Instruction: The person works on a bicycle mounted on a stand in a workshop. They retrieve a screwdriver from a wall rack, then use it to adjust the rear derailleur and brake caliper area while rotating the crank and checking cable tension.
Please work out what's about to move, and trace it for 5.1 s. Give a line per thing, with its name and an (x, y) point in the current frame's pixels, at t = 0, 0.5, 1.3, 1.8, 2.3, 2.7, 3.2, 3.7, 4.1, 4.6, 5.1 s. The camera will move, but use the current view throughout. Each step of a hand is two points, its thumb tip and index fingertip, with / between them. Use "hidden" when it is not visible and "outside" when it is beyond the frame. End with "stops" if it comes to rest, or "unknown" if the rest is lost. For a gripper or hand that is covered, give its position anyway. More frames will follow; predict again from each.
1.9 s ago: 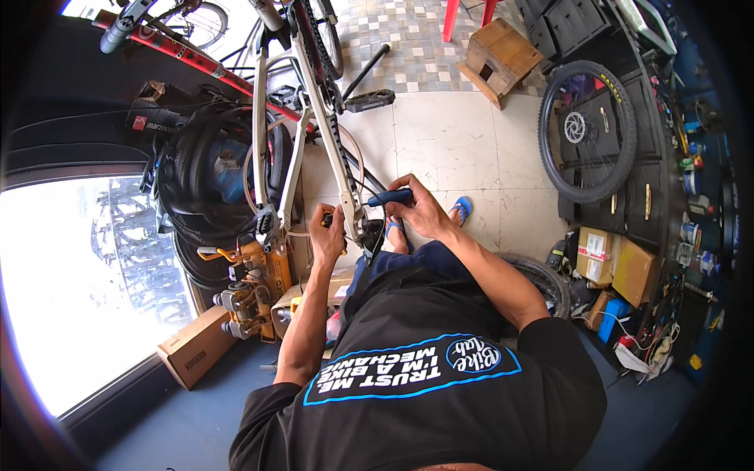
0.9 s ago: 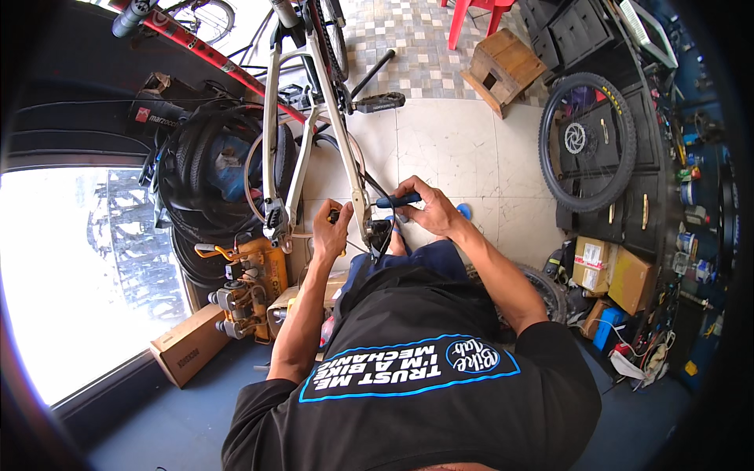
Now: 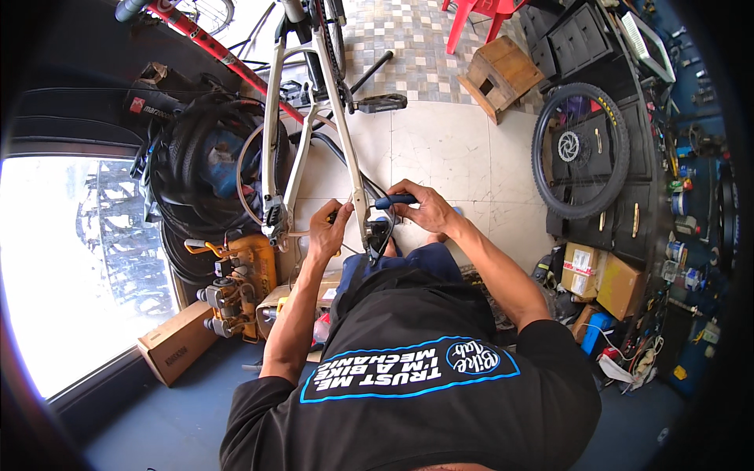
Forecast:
yellow T-handle hex wrench: (332, 220) (343, 218) (343, 248) (341, 240) (339, 252) (328, 256) (323, 259) (321, 259) (323, 261) (330, 224) (330, 224)
right hand: (390, 211)/(390, 195) (401, 199)/(405, 195) (405, 179)/(404, 199) (396, 185)/(404, 200) (393, 184)/(404, 202) (383, 192)/(394, 207) (381, 197)/(386, 212) (378, 198)/(382, 211) (379, 194)/(384, 208) (404, 186)/(400, 193) (396, 191)/(393, 202)

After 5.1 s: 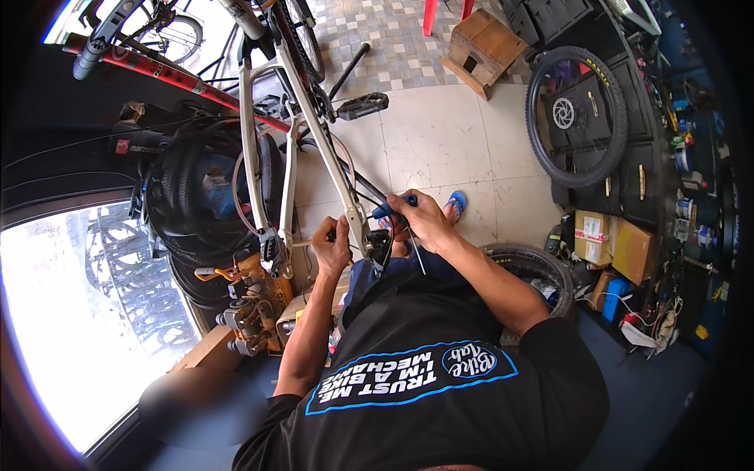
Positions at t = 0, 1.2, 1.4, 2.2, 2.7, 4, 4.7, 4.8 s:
blue T-handle hex wrench: (392, 207) (401, 209) (402, 207) (405, 211) (411, 207) (397, 208) (387, 209) (387, 207)
yellow T-handle hex wrench: (331, 238) (347, 237) (348, 237) (349, 239) (350, 240) (329, 235) (321, 237) (319, 236)
left hand: (344, 217)/(343, 234) (360, 220)/(354, 236) (363, 222)/(355, 235) (366, 225)/(356, 234) (364, 225)/(353, 237) (343, 219)/(343, 232) (332, 220)/(335, 229) (332, 220)/(335, 226)
right hand: (392, 196)/(391, 206) (401, 194)/(412, 220) (407, 195)/(412, 220) (405, 199)/(415, 226) (405, 201)/(416, 231) (384, 201)/(397, 237) (378, 205)/(393, 202) (376, 205)/(391, 202)

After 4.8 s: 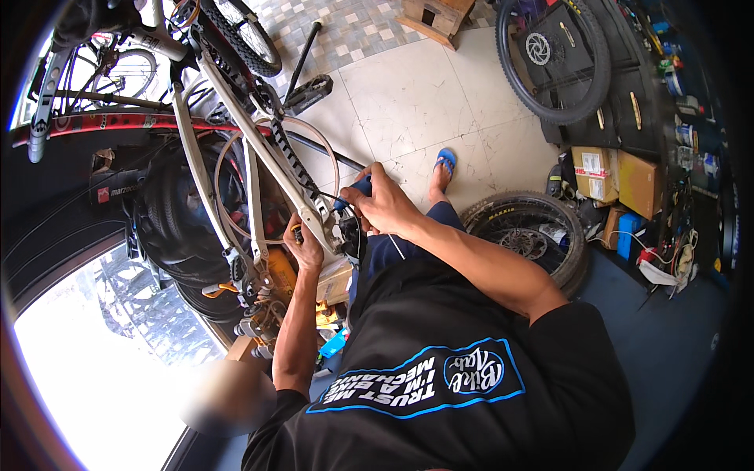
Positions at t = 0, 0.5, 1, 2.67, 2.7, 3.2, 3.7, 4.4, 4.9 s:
blue T-handle hex wrench: (356, 191) (360, 195) (354, 197) (361, 193) (361, 195) (357, 193) (356, 193) (362, 173) (341, 175)
yellow T-handle hex wrench: (298, 235) (299, 237) (298, 236) (301, 238) (301, 239) (326, 263) (320, 268) (322, 265) (324, 253)
left hand: (307, 216)/(312, 221) (308, 218)/(313, 223) (307, 219)/(316, 223) (304, 218)/(317, 220) (304, 219)/(318, 221) (304, 213)/(315, 237) (307, 219)/(316, 241) (316, 224)/(317, 225) (319, 223)/(319, 223)
right hand: (343, 192)/(360, 184) (347, 190)/(365, 186) (352, 193)/(363, 206) (345, 193)/(371, 219) (346, 195)/(371, 220) (344, 206)/(356, 205) (366, 202)/(352, 189) (371, 181)/(359, 168) (356, 178)/(353, 162)

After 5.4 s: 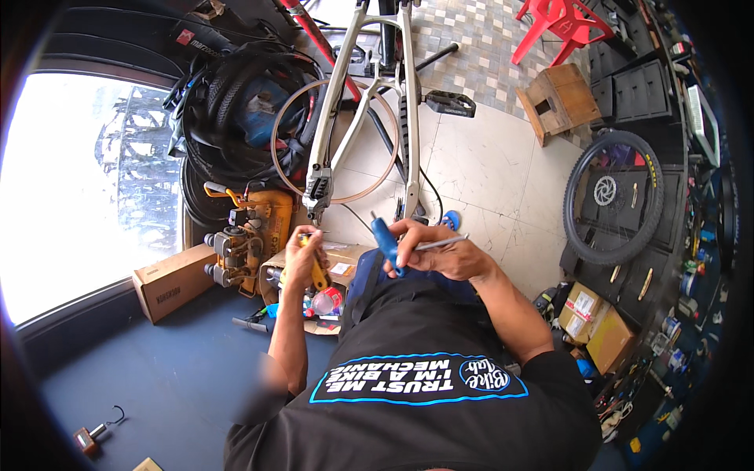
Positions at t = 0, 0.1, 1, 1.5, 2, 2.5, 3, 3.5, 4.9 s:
blue T-handle hex wrench: (388, 244) (379, 243) (388, 220) (398, 221) (383, 211) (362, 192) (360, 191) (358, 191) (381, 195)
yellow T-handle hex wrench: (315, 266) (299, 259) (300, 219) (315, 216) (314, 219) (298, 210) (293, 195) (295, 195) (309, 231)
left hand: (320, 231)/(316, 232) (303, 225)/(300, 226) (320, 187)/(319, 189) (335, 191)/(333, 191) (330, 193)/(329, 194) (311, 191)/(318, 187) (309, 190)/(316, 184) (312, 186)/(313, 190) (325, 178)/(323, 193)
right hand: (411, 262)/(401, 264) (404, 267)/(392, 268) (381, 216)/(391, 201) (391, 216)/(401, 205) (375, 202)/(383, 203) (364, 185)/(365, 188) (360, 184)/(362, 194) (356, 182)/(357, 202) (359, 190)/(369, 210)

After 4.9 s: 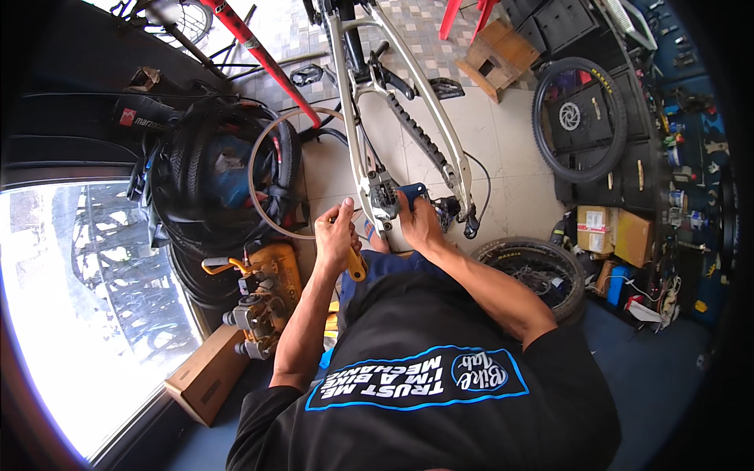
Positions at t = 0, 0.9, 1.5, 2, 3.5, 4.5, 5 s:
blue T-handle hex wrench: (411, 193) (393, 196) (394, 195) (396, 194) (385, 200) (385, 194) (379, 196)
yellow T-handle hex wrench: (353, 259) (324, 262) (325, 259) (327, 259) (313, 259) stops
left hand: (349, 199)/(352, 216) (339, 209)/(335, 221) (340, 205)/(337, 219) (347, 202)/(342, 219) (335, 212)/(329, 221) (337, 208)/(336, 221) (342, 208)/(340, 222)
right hand: (393, 195)/(401, 214) (391, 194)/(397, 193) (401, 192)/(397, 183) (397, 199)/(401, 182) (397, 211)/(387, 206) (403, 174)/(383, 174) (387, 173)/(398, 152)

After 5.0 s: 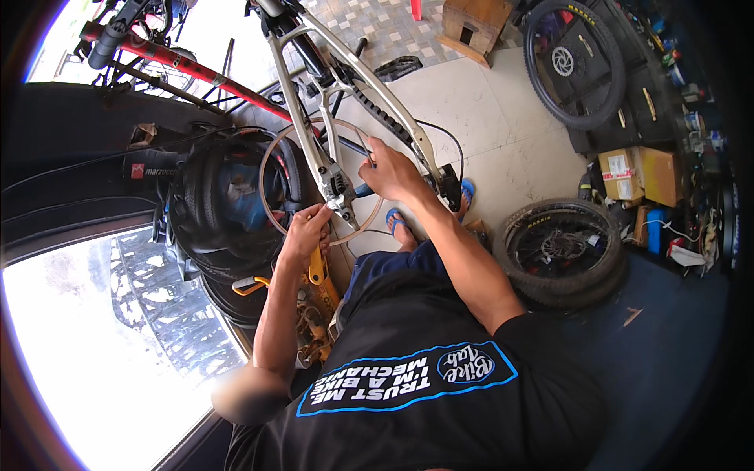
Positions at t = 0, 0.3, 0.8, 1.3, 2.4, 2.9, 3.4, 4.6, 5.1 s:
blue T-handle hex wrench: (365, 187) (370, 184) (382, 180) (392, 174) (382, 184) (383, 182) (394, 180) (383, 184) (389, 185)
right hand: (365, 163)/(375, 140) (357, 150)/(367, 148) (407, 222)/(400, 215) (394, 192)/(395, 186) (387, 198)/(378, 191) (406, 217)/(388, 190) (402, 214)/(401, 212) (394, 191)/(383, 182) (397, 182)/(394, 179)

